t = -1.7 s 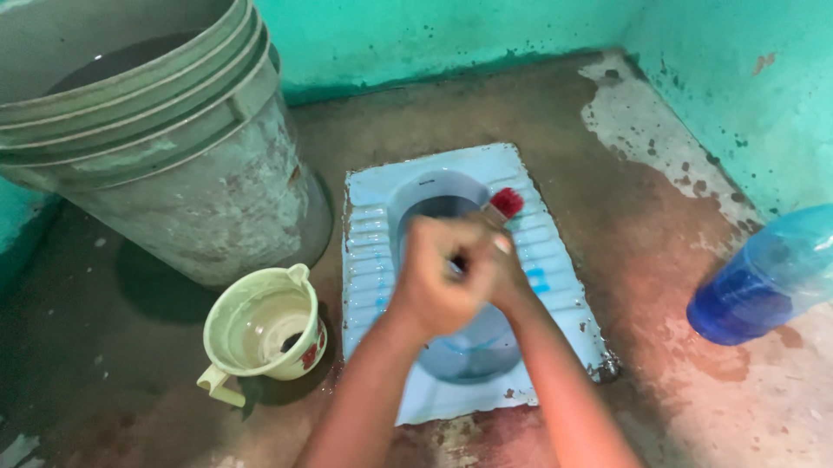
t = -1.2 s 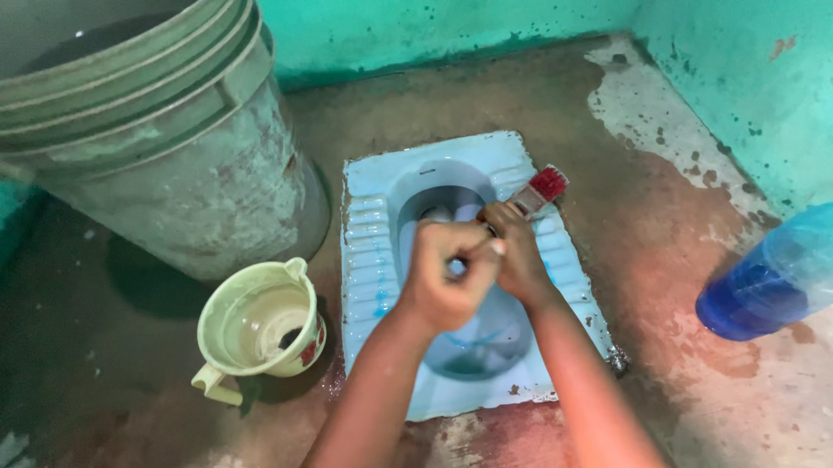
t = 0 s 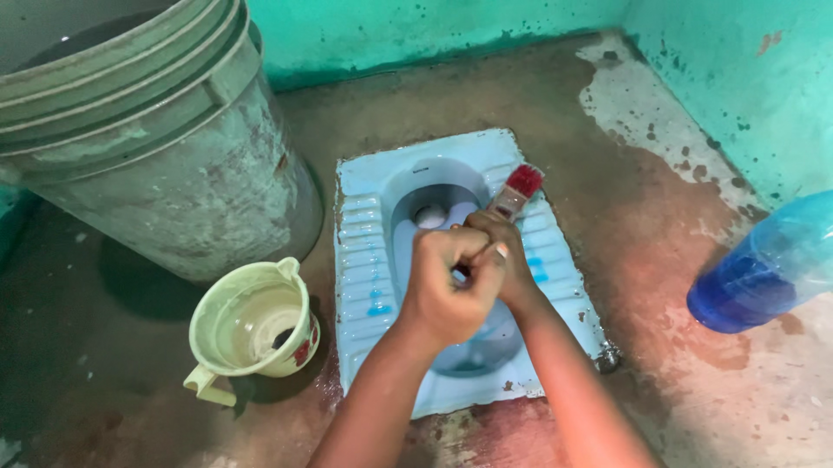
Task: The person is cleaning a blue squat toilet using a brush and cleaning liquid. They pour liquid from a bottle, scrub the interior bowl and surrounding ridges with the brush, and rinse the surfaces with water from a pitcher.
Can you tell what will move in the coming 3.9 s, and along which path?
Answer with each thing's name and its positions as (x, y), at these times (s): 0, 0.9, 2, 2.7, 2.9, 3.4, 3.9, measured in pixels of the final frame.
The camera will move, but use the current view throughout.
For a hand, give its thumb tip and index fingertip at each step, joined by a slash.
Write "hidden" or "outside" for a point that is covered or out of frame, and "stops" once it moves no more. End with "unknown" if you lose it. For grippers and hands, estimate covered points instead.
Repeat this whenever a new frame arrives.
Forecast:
toilet brush with red bristles: (498, 217) (499, 242) (457, 246) (430, 257) (459, 246) (454, 251) (462, 254)
left hand: (501, 253)/(468, 281) (486, 270)/(446, 294) (447, 267)/(407, 294) (365, 233)/(357, 252) (404, 241)/(404, 241) (397, 231)/(395, 247) (420, 245)/(402, 278)
right hand: (455, 243)/(477, 245) (453, 260)/(469, 250) (434, 251)/(444, 242) (435, 270)/(434, 246) (458, 253)/(456, 238) (452, 255)/(452, 246) (456, 253)/(459, 249)

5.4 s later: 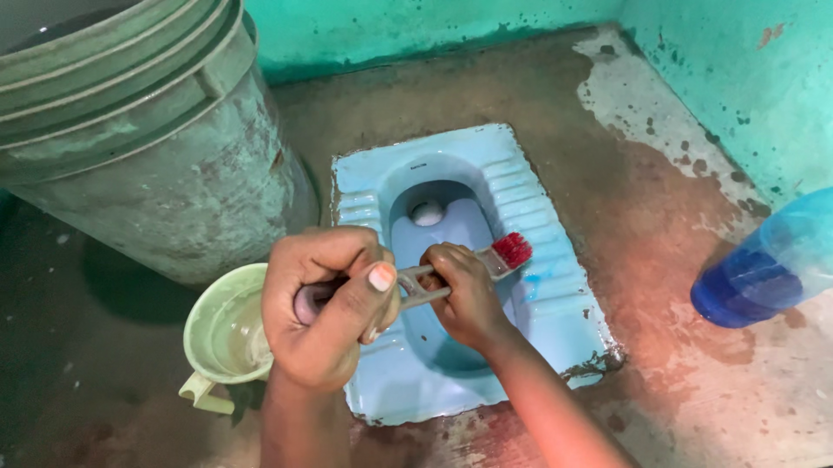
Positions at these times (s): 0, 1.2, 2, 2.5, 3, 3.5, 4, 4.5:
toilet brush with red bristles: (423, 282) (467, 269) (493, 251) (489, 260) (487, 256) (483, 257) (489, 253) (464, 249)
left hand: (388, 265)/(363, 314) (436, 254)/(424, 298) (485, 270)/(467, 297) (477, 287)/(470, 300) (485, 300)/(468, 322) (480, 299)/(462, 321) (484, 292)/(468, 315) (487, 295)/(470, 315)
right hand: (428, 278)/(430, 272) (458, 254)/(478, 260) (466, 246)/(489, 252) (460, 266)/(478, 252) (449, 268)/(475, 271) (446, 266)/(472, 269) (453, 263)/(474, 265) (434, 280)/(453, 281)

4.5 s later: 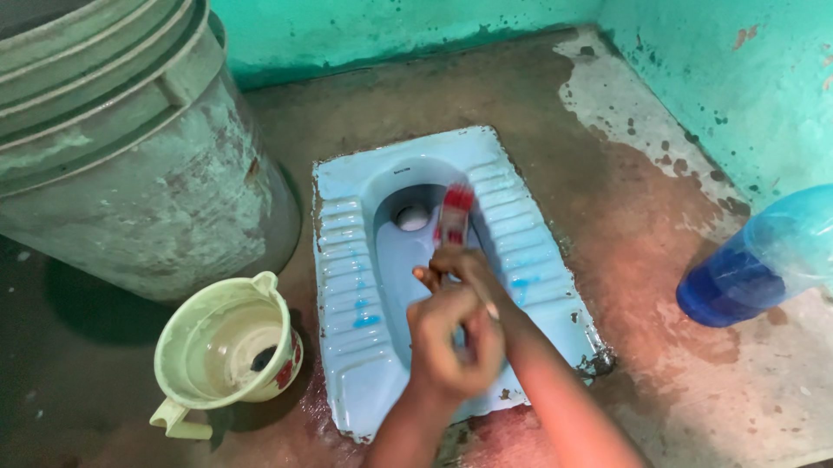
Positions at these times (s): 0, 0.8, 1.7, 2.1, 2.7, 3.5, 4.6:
toilet brush with red bristles: (452, 254) (486, 243) (498, 229) (503, 226) (461, 243) (472, 247) (454, 259)
left hand: (477, 303)/(459, 325) (481, 308)/(469, 323) (505, 311)/(500, 316) (521, 316)/(504, 315) (471, 320)/(458, 330) (454, 304)/(446, 330) (433, 307)/(429, 338)
right hand: (422, 285)/(442, 286) (441, 250)/(467, 257) (462, 244)/(470, 237) (467, 246)/(472, 240) (431, 264)/(448, 261) (431, 259)/(451, 268) (418, 268)/(441, 278)

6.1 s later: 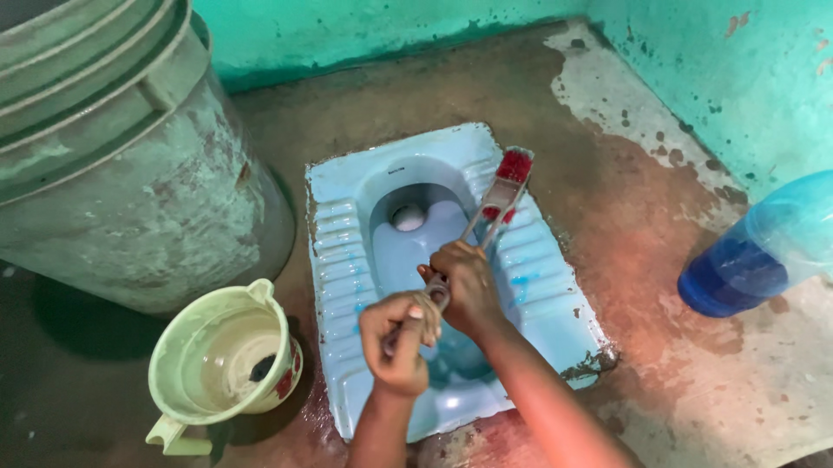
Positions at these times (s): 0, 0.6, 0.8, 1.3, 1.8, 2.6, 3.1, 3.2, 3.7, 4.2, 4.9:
toilet brush with red bristles: (458, 260) (457, 263) (431, 281) (408, 288) (452, 226) (487, 234) (482, 227) (496, 217) (491, 209) (494, 208) (446, 237)
left hand: (415, 308)/(419, 323) (405, 306)/(413, 332) (381, 324)/(389, 353) (357, 318)/(360, 351) (441, 201)/(419, 245) (490, 243)/(452, 264) (480, 242)/(451, 267) (494, 244)/(465, 264) (505, 249)/(479, 263) (496, 246)/(473, 263) (410, 243)/(407, 257)
right hand: (416, 271)/(433, 279) (418, 276)/(434, 283) (401, 287)/(419, 294) (399, 306)/(405, 287) (437, 233)/(434, 217) (447, 247)/(445, 240) (447, 240)/(451, 232) (453, 238)/(465, 231) (454, 241)/(471, 232) (459, 239)/(464, 216) (443, 249)/(442, 228)

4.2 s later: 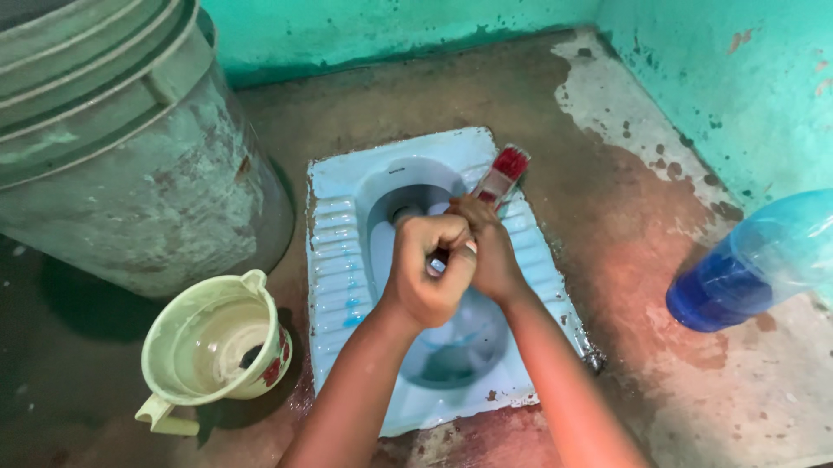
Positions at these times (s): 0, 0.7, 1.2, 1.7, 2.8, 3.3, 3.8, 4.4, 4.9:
toilet brush with red bristles: (475, 212) (427, 238) (411, 237) (415, 241) (420, 254) (407, 261) (409, 260) (391, 266) (379, 269)
left hand: (471, 248)/(448, 264) (386, 243)/(383, 256) (324, 210)/(320, 241) (316, 206)/(317, 235) (292, 208)/(296, 224) (257, 194)/(274, 210) (277, 205)/(280, 218) (282, 226)/(285, 249) (279, 229)/(281, 250)
right hand: (443, 240)/(449, 219) (428, 250)/(427, 229) (421, 247)/(414, 225) (423, 252)/(416, 232) (416, 252)/(427, 249) (409, 257)/(413, 256) (418, 260)/(419, 256) (415, 258)/(415, 250) (408, 263)/(404, 256)

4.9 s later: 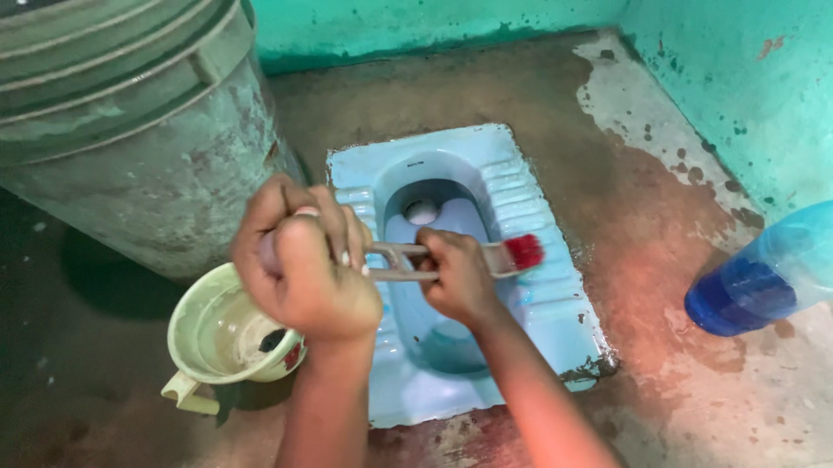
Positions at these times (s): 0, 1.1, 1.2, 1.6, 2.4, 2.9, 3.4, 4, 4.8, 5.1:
toilet brush with red bristles: (410, 261) (457, 257) (456, 254) (455, 258) (453, 258) (451, 262) (442, 264) (461, 253) (467, 247) (468, 255)
left hand: (324, 217)/(326, 238) (376, 238)/(376, 255) (376, 233)/(375, 253) (384, 237)/(382, 260) (395, 257)/(392, 275) (400, 259)/(396, 281) (391, 262)/(384, 283) (409, 256)/(406, 280) (433, 266)/(437, 283) (444, 270)/(438, 296)
right hand: (432, 257)/(428, 250) (466, 251)/(461, 244) (467, 250)/(464, 246) (462, 245)/(462, 245) (450, 247)/(462, 246) (454, 247)/(459, 245) (444, 244)/(451, 244) (455, 235)/(462, 235) (435, 244)/(459, 243) (445, 256)/(463, 251)

